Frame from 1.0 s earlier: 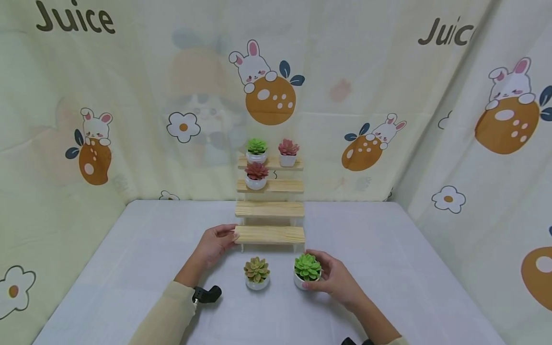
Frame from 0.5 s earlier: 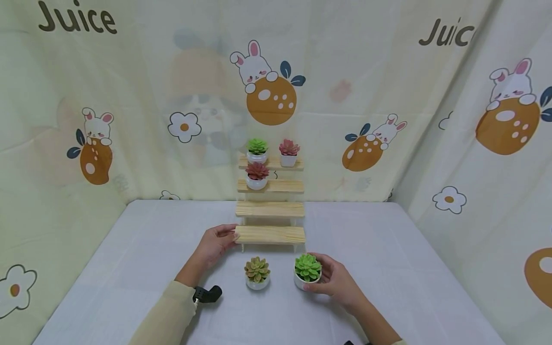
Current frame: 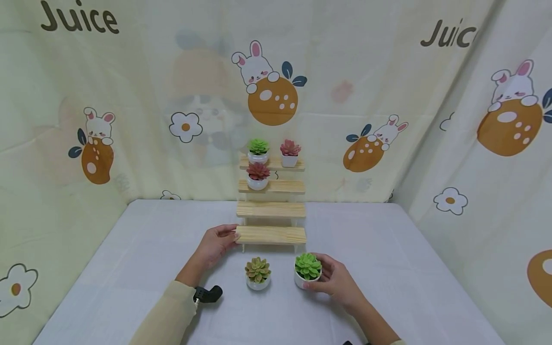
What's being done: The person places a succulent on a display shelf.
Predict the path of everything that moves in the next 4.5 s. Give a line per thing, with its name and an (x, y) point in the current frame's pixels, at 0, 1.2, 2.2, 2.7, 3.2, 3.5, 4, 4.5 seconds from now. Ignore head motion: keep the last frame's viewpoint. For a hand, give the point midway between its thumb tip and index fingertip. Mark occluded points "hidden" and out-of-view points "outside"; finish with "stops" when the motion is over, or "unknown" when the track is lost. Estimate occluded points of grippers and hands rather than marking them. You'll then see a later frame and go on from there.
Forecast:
bright green succulent in white pot: (308, 270) (299, 220) (291, 184) (290, 176) stops
right hand: (313, 266) (306, 216) (299, 180) (298, 174) (298, 174) (301, 174) (305, 183) (292, 215)

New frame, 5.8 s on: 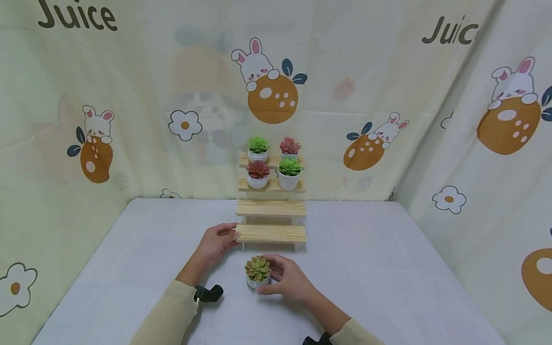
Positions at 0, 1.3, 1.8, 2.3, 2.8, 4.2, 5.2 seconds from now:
yellow-green succulent in white pot: (258, 271) (257, 271) (257, 266) (257, 259) (257, 248) (258, 206) (257, 201)
right hand: (268, 269) (266, 269) (266, 263) (266, 255) (266, 246) (267, 205) (266, 200)

